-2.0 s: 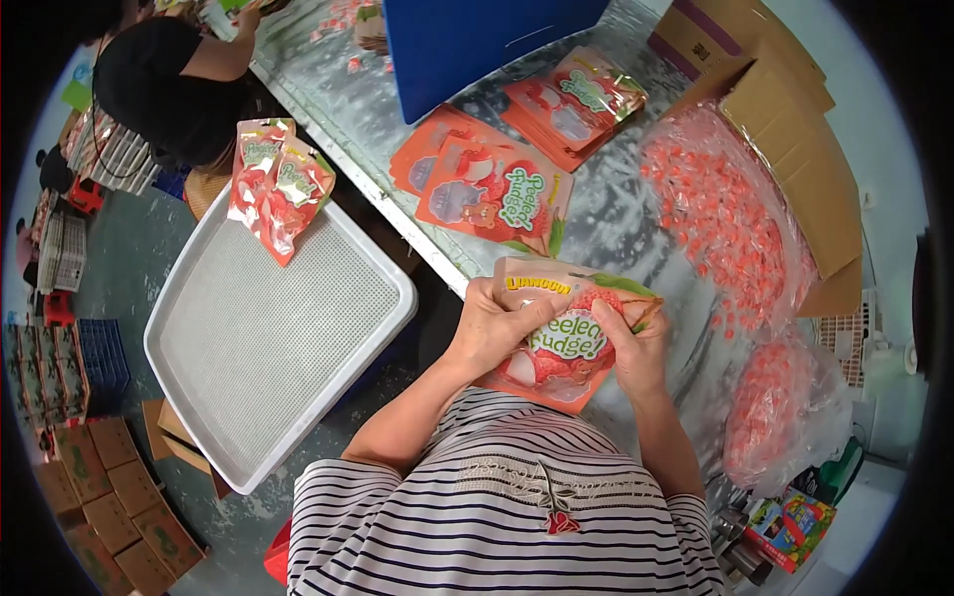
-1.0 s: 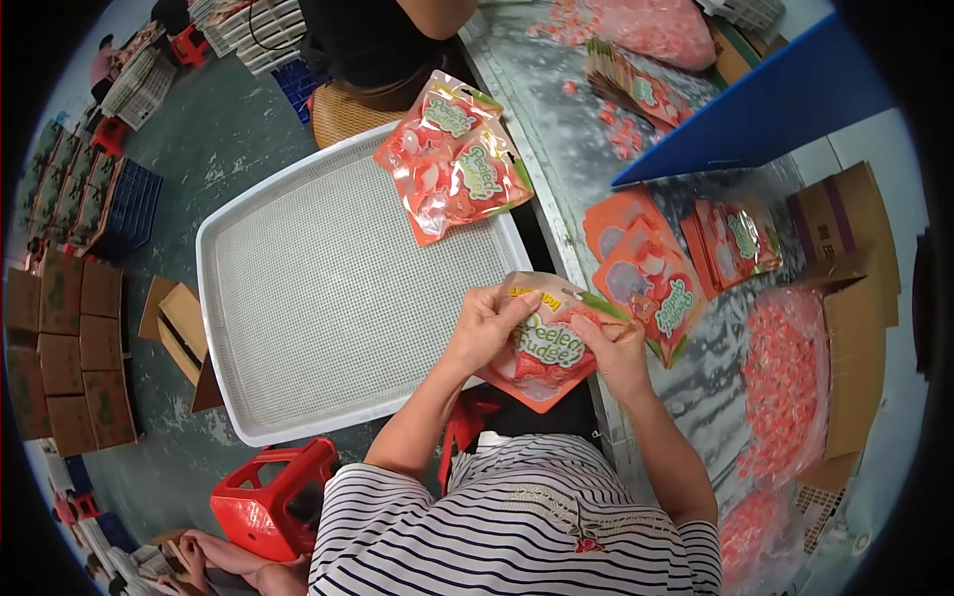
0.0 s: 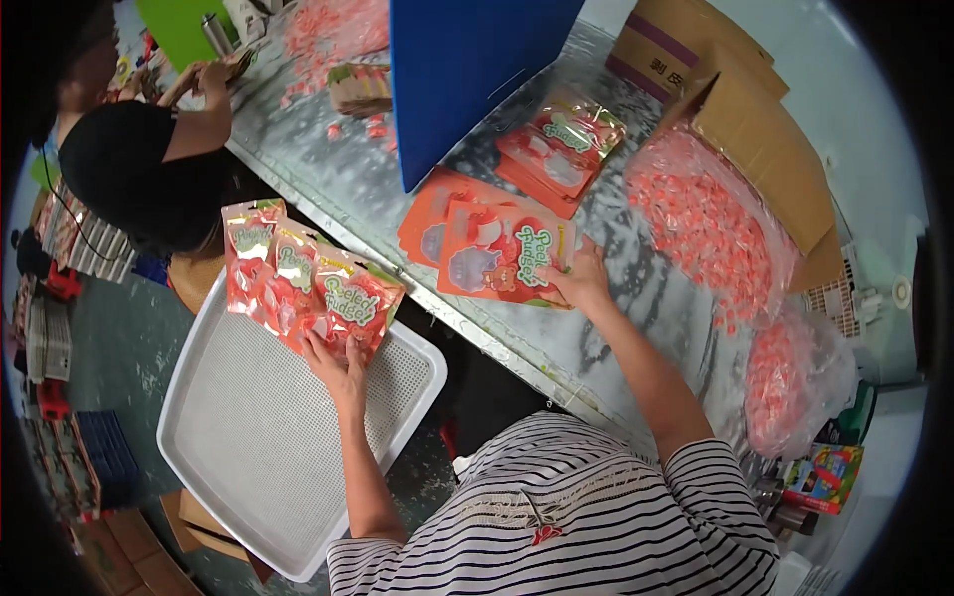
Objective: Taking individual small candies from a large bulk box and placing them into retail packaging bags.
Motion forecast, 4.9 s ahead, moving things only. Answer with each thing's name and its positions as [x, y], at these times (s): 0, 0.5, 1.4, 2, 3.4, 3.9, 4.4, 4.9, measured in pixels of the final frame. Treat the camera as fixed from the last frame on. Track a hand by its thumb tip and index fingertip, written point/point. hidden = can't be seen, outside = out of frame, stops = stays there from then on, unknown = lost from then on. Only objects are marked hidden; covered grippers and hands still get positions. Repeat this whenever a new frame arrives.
red Peeled Fudge pouch: [504, 255] [515, 256] [647, 390] [659, 372] [602, 425] [601, 421] [589, 424] [585, 425]
handful of wrapped red candies: hidden hidden hidden hidden [644, 350] [644, 350] [616, 343] [623, 339]
left hand: [350, 339]/[307, 330] [430, 348]/[406, 322] [611, 427]/[629, 407] [644, 416]/[660, 403] [587, 397]/[586, 384] [588, 394]/[586, 380] [575, 393]/[573, 378] [572, 392]/[569, 378]
right hand: [539, 269]/[585, 236] [561, 269]/[569, 268] [634, 395]/[632, 392] [647, 362]/[640, 352] [664, 329]/[667, 308] [646, 345]/[648, 324] [588, 388]/[592, 359] [681, 334]/[678, 323]

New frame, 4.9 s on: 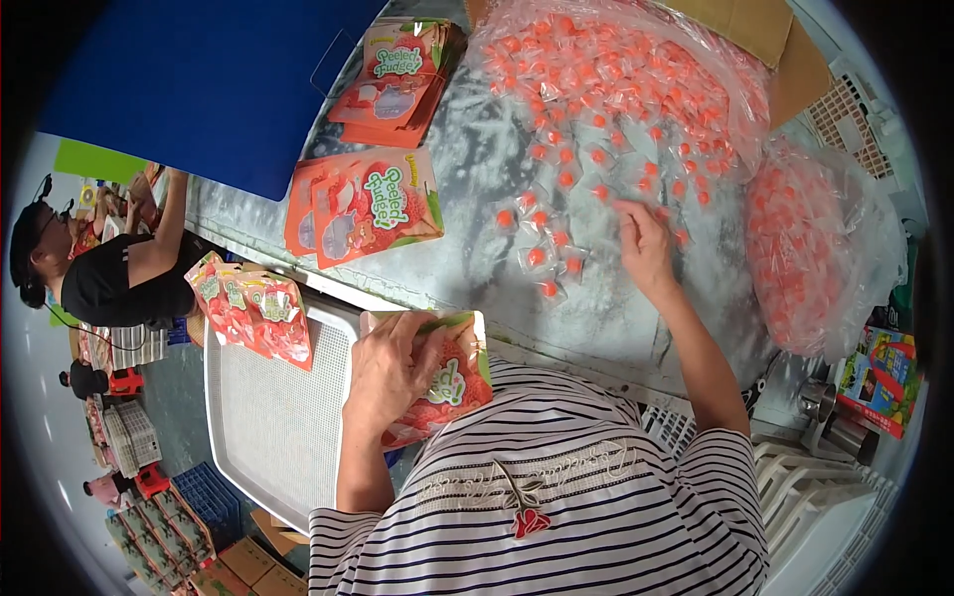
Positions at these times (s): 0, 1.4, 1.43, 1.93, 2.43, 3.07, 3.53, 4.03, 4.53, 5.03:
red Peeled Fudge pouch: [434, 374] [439, 368] [440, 364] [488, 300] [554, 325] [555, 263] [484, 271] [470, 293] [458, 298] [455, 299]
handful of wrapped red candies: [543, 246] [543, 273] [544, 275] [564, 253] [565, 272] [574, 237] hidden hidden hidden hidden
handful of wrapped red candies: hidden hidden hidden hidden hidden hidden [655, 225] [644, 222] [624, 255] [593, 227]
left hand: [435, 336]/[428, 321] [443, 332]/[437, 317] [444, 329]/[438, 315] [521, 311]/[514, 290] [556, 329]/[568, 304] [569, 288]/[567, 277] [470, 273]/[471, 264] [446, 286]/[443, 279] [427, 285]/[419, 283] [433, 294]/[428, 284]
right hand: [622, 217]/[612, 204] [534, 303]/[520, 256] [536, 306]/[521, 262] [561, 229]/[554, 231] [544, 254]/[562, 278] [531, 215]/[538, 236] [654, 177]/[651, 157] [601, 255]/[625, 202] [649, 258]/[667, 222] [563, 267]/[576, 197]

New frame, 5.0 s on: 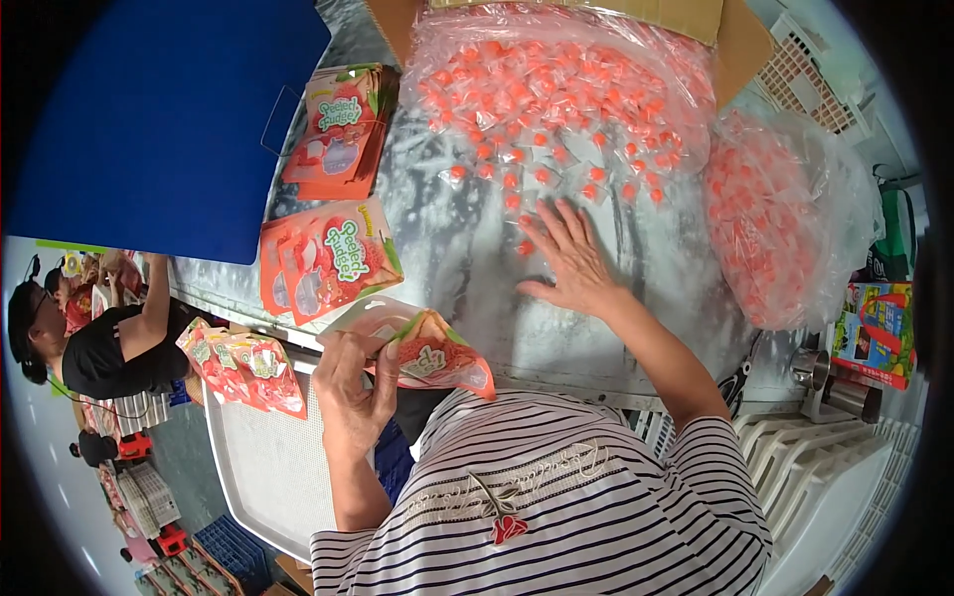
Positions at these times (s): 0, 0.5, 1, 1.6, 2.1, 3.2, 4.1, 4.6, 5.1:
red Peeled Fudge pouch: [414, 346] [415, 345] [415, 346] [429, 339] [476, 321] [408, 346] [416, 353] [422, 348] [433, 349]
handful of wrapped red candies: [549, 246] [532, 251] [551, 267] [564, 282] [547, 265] hidden hidden hidden hidden
handful of wrapped red candies: hidden hidden hidden hidden hidden [583, 164] [542, 209] [550, 241] [559, 257]
left hand: [393, 343]/[387, 335] [400, 345]/[392, 340] [400, 341]/[390, 336] [426, 338]/[419, 332] [491, 330]/[472, 329] [394, 355]/[389, 351] [406, 362]/[399, 361] [413, 359]/[406, 356] [431, 364]/[420, 364]
right hand: [526, 289]/[528, 219] [505, 272]/[505, 230] [578, 275]/[592, 220] [549, 288]/[545, 272] [519, 268]/[515, 258] [549, 177]/[565, 141] [508, 218]/[506, 192] [560, 249]/[576, 202] [541, 266]/[542, 241]

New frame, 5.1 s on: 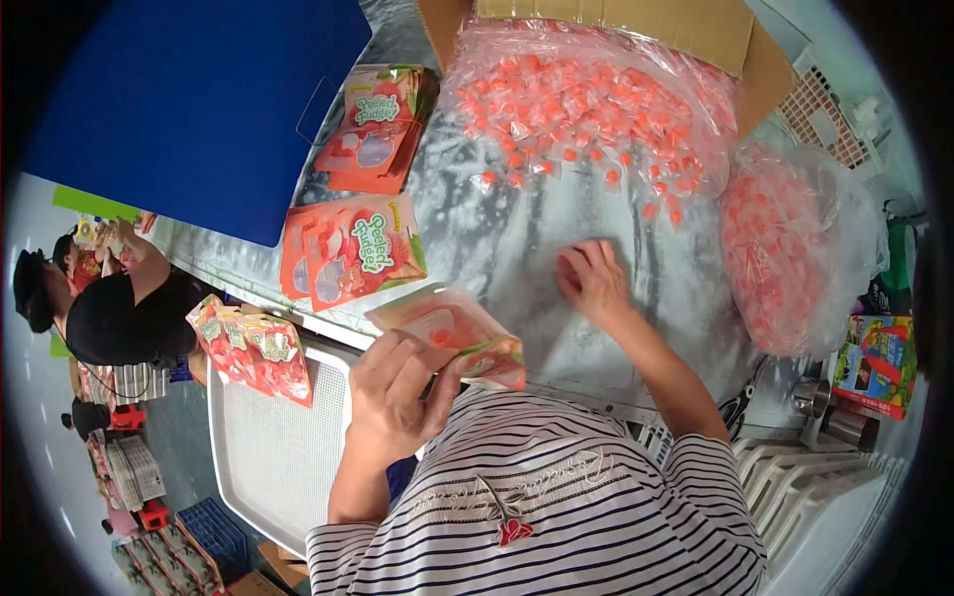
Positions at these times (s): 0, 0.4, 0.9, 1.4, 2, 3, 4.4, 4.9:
red Peeled Fudge pouch: [458, 340] [519, 319] [505, 321] [470, 361] [462, 340] [489, 328] [479, 362] [475, 364]
handful of wrapped red candies: [578, 270] [611, 241] [522, 269] hidden hidden hidden hidden hidden
left hand: [454, 355]/[445, 352] [523, 336]/[520, 331] [538, 343]/[534, 333] [487, 391]/[483, 379] [499, 383]/[505, 357] [441, 346]/[458, 321] [466, 345]/[476, 326] [478, 347]/[487, 326]
right hand: [560, 277]/[563, 253] [613, 210]/[599, 200] [524, 272]/[515, 261] [546, 243]/[535, 226] [524, 288]/[516, 252] [567, 331]/[538, 311] [530, 321]/[518, 312] [530, 334]/[520, 329]

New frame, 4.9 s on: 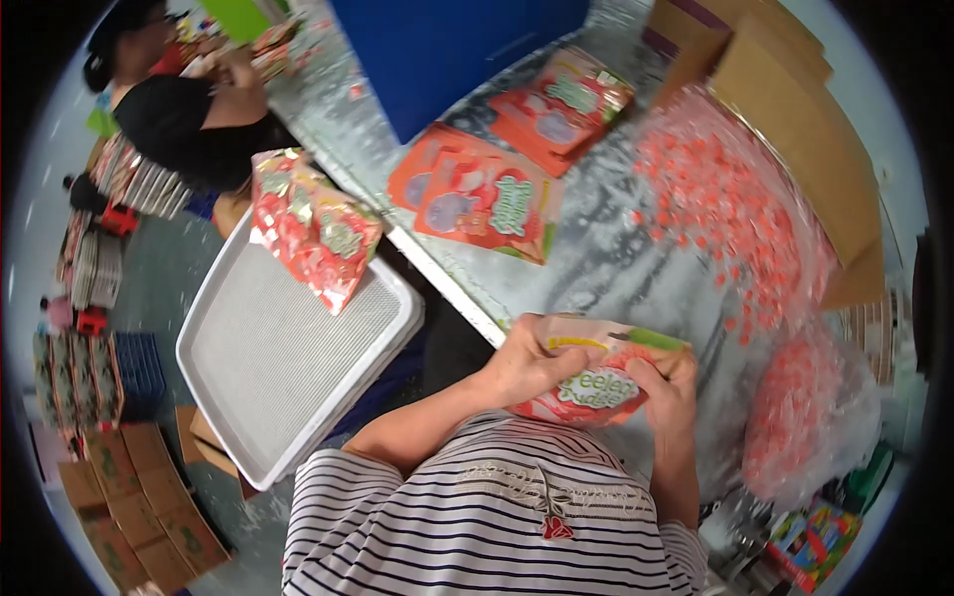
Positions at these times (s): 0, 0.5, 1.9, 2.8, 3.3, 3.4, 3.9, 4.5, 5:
red Peeled Fudge pouch: [596, 372] [479, 294] [384, 267] [384, 281] stops
red Peeled Fudge pouch: [489, 203] [489, 203] [515, 231] [554, 293] [569, 347] [571, 347] [571, 349] [546, 355] [541, 364]
left hand: [592, 358]/[604, 344] [397, 298]/[390, 277] [381, 297]/[341, 282] [547, 347]/[579, 311] [549, 358]/[586, 337] [550, 359]/[583, 342] [556, 380]/[586, 364] [557, 394]/[573, 382] [552, 398]/[564, 386]
right hand: [624, 369]/[616, 360] [530, 281]/[519, 285] [553, 251]/[584, 221] [598, 323]/[597, 328] [570, 373]/[585, 377] [572, 376]/[584, 378] [581, 386]/[584, 381] [576, 380]/[579, 375] [574, 393]/[573, 387]

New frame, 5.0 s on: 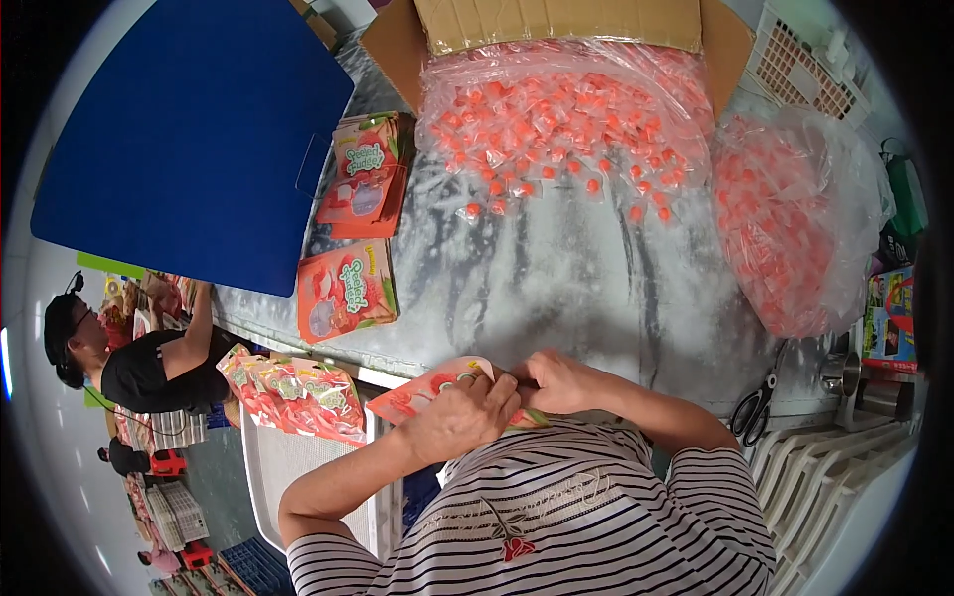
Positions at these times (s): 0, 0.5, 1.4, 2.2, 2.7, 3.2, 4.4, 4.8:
red Peeled Fudge pouch: [455, 395] [451, 392] [462, 385] [458, 387] [458, 390] [459, 393] [485, 370] [528, 361]
handful of wrapped red candies: hidden [648, 204] [645, 199] [578, 279] [578, 279] [558, 272] [556, 312] [556, 307]
left hand: [493, 413]/[495, 397] [489, 423]/[495, 400] [479, 396]/[475, 391] [472, 396]/[466, 395] [466, 397]/[465, 395] [466, 397]/[464, 395] [535, 360]/[528, 351] [537, 344]/[530, 338]
right hand: [517, 394]/[517, 388] [513, 365]/[507, 363] [623, 210]/[626, 182] [600, 224]/[589, 214] [593, 237]/[590, 214] [540, 307]/[533, 259] [510, 293]/[531, 306] [531, 298]/[534, 308]

